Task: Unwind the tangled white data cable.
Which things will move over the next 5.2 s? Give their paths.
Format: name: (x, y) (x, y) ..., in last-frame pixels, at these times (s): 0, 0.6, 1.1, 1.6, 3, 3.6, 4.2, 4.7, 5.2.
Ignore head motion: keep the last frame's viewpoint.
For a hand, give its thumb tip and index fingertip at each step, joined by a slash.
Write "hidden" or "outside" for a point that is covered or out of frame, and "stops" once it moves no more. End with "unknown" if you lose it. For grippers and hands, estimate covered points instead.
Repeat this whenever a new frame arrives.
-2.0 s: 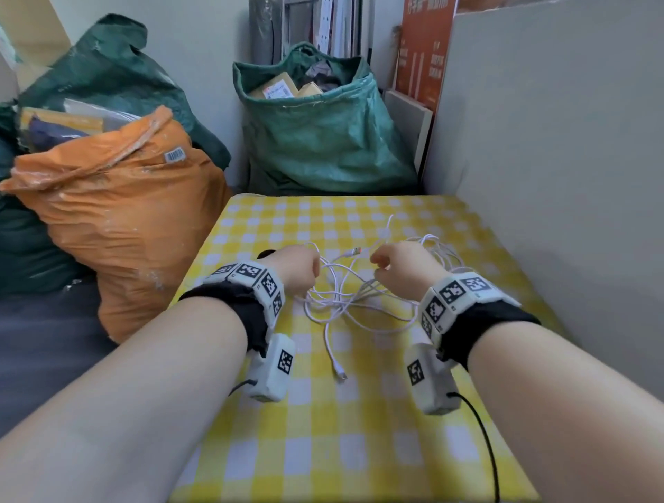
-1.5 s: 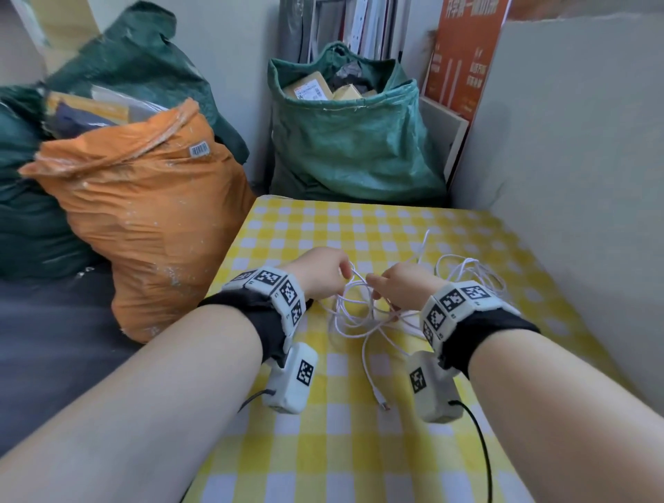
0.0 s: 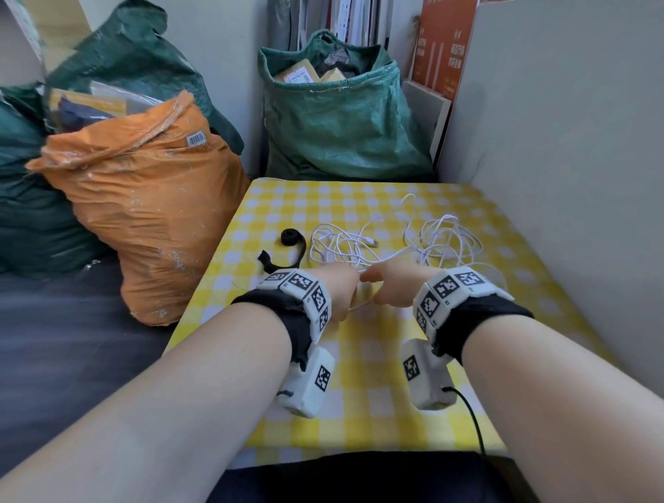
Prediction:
white data cable: (392, 252) (374, 252) (408, 258) (370, 267) (348, 265) (355, 272) (366, 274) stops
left hand: (337, 310)/(340, 305) (262, 218)/(266, 228) (244, 181)/(251, 188) (394, 212)/(399, 204) (349, 218)/(356, 219) (309, 220)/(299, 233) (356, 191)/(342, 208) (320, 195)/(317, 216) (313, 213)/(305, 226)
right hand: (375, 295)/(359, 276) (397, 229)/(419, 245) (411, 188)/(413, 212) (409, 141)/(401, 149) (380, 196)/(372, 205) (470, 196)/(468, 200) (375, 171)/(383, 192) (432, 180)/(423, 184) (425, 165)/(421, 184)

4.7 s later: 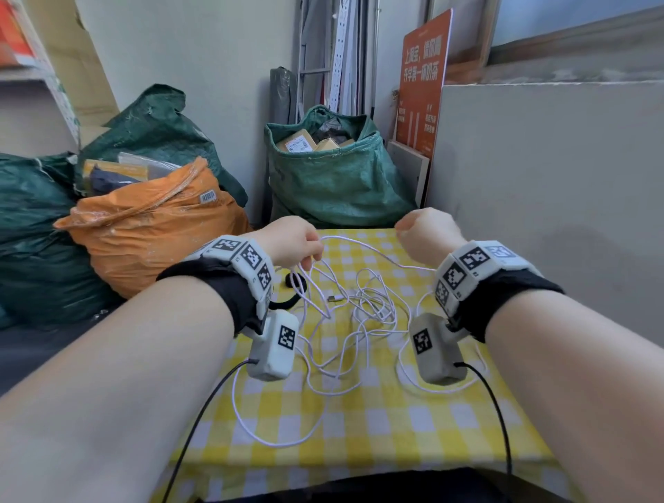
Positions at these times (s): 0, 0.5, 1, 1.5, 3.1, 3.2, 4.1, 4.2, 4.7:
white data cable: (361, 306) (363, 309) (366, 309) (366, 311) (362, 307) (361, 306) (317, 317) (323, 309) (343, 300)
left hand: (319, 243)/(317, 260) (314, 258)/(307, 268) (331, 246)/(325, 265) (342, 260)/(347, 258) unknown
right hand: (407, 228)/(402, 231) (400, 217)/(399, 232) (404, 221)/(404, 209) (349, 242)/(359, 248) (454, 232)/(445, 233) (443, 238)/(434, 236) (296, 269)/(300, 274) (300, 255)/(303, 262) (333, 206)/(334, 222)

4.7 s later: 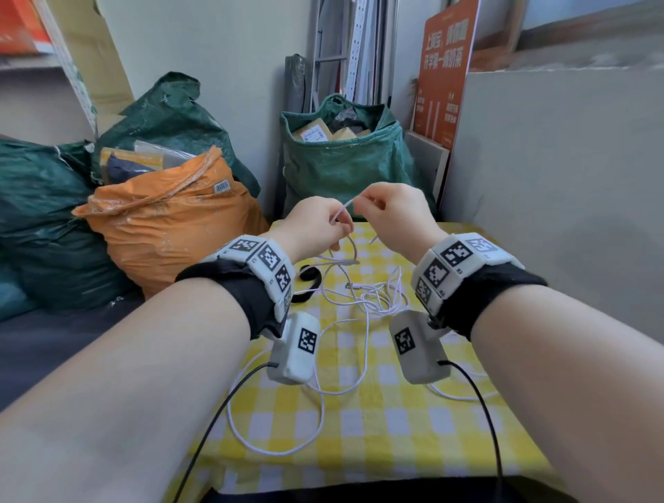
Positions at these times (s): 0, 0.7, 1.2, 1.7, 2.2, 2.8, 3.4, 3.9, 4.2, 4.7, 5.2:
white data cable: (365, 296) (330, 240) (342, 288) (347, 285) (341, 272) (329, 265) (341, 262) (340, 262) (334, 271) (341, 262) (346, 257)
left hand: (346, 223)/(349, 230) (330, 178)/(315, 169) (347, 233)/(335, 230) (352, 253)/(353, 247) (338, 261)/(349, 253) (331, 254)/(339, 247) (312, 254)/(325, 249) (315, 244)/(331, 244) (314, 247)/(327, 245) (342, 233)/(334, 230) (349, 251)/(348, 237)
right hand: (357, 197)/(358, 214) (489, 194)/(480, 210) (466, 224)/(455, 195) (369, 233)/(371, 245) (414, 217)/(410, 230) (327, 229)/(349, 234) (409, 205)/(414, 221) (393, 234)/(382, 239) (350, 254)/(348, 253) (353, 234)/(355, 252) (353, 228)/(352, 240)

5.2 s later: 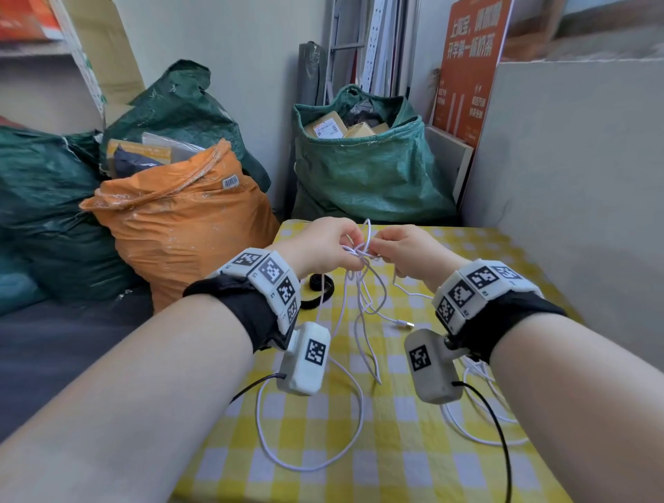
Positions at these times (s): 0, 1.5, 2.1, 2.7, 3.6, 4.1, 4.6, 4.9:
white data cable: (361, 275) (358, 265) (359, 282) (340, 266) (348, 284) (302, 293) (305, 280) (317, 289)
left hand: (364, 268)/(364, 252) (347, 255)/(354, 243) (343, 252)/(349, 254) (311, 224)/(326, 216) (362, 233)/(369, 243) (305, 294)/(297, 299) (306, 252)/(304, 272) (329, 270)/(319, 288)
right hand: (369, 243)/(369, 257) (371, 233)/(366, 237) (382, 250)/(342, 224) (397, 225)/(372, 219) (401, 194)/(396, 203) (477, 204)/(466, 208) (439, 235)/(445, 206) (412, 235)/(404, 220)

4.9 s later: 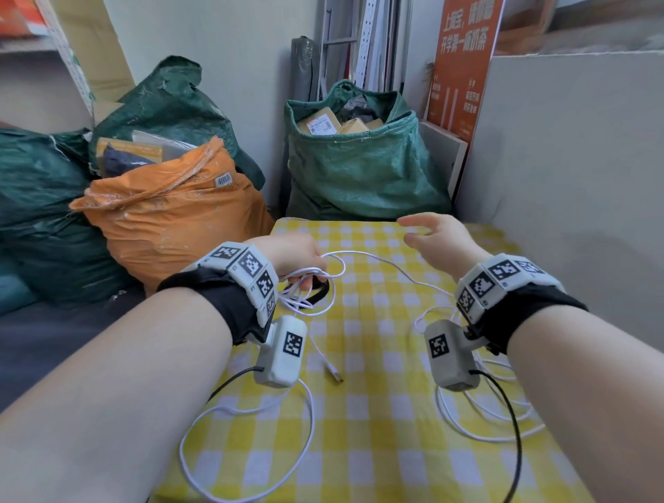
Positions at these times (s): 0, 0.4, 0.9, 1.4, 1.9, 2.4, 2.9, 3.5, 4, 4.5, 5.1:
white data cable: (311, 288) (324, 292) (311, 280) (323, 282) (344, 279) (355, 276) (336, 249) (340, 257) (350, 270) (358, 271) (356, 268)
left hand: (323, 268)/(313, 287) (323, 279)/(345, 276) (306, 266)/(309, 262) (327, 269)/(330, 266) (339, 257)/(353, 251) (349, 248)/(352, 239) (286, 213)/(279, 222) (248, 244)/(245, 248) (336, 269)/(351, 250) (354, 251)/(341, 258) (346, 241)/(344, 249)
right hand: (406, 233)/(398, 217) (334, 247)/(340, 248) (331, 245)/(344, 258) (336, 243)/(361, 239) (355, 239)/(377, 228) (361, 229)/(378, 217) (373, 221)/(392, 214) (380, 213)/(398, 210) (381, 217)/(399, 215) (355, 237)/(390, 224) (382, 242)/(392, 223)

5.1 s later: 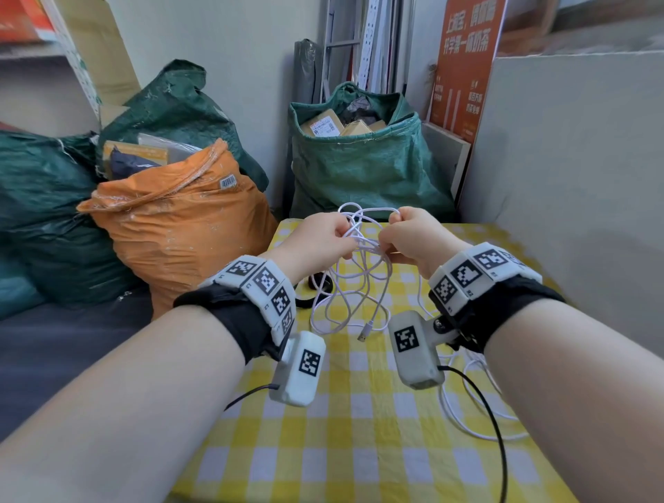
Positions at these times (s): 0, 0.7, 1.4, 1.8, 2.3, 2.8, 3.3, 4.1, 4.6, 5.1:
white data cable: (360, 268) (363, 270) (361, 278) (357, 259) (349, 251) (354, 258) (348, 253) (345, 263) (359, 270) (355, 258)
left hand: (350, 242)/(348, 249) (364, 243)/(361, 245) (363, 254)/(355, 252) (293, 218)/(297, 212) (237, 203)/(263, 199) (293, 227)/(289, 240) (325, 213)/(334, 217) (319, 211)/(331, 206) (354, 235)/(357, 225) (355, 230)/(353, 243)
right hand: (386, 242)/(396, 224) (379, 238)/(387, 227) (371, 247)/(384, 228) (393, 250)/(399, 227) (385, 240)/(397, 221) (388, 235)/(392, 226) (361, 202)/(379, 218) (360, 199)/(381, 204) (360, 187)/(380, 198) (392, 174)/(412, 190)

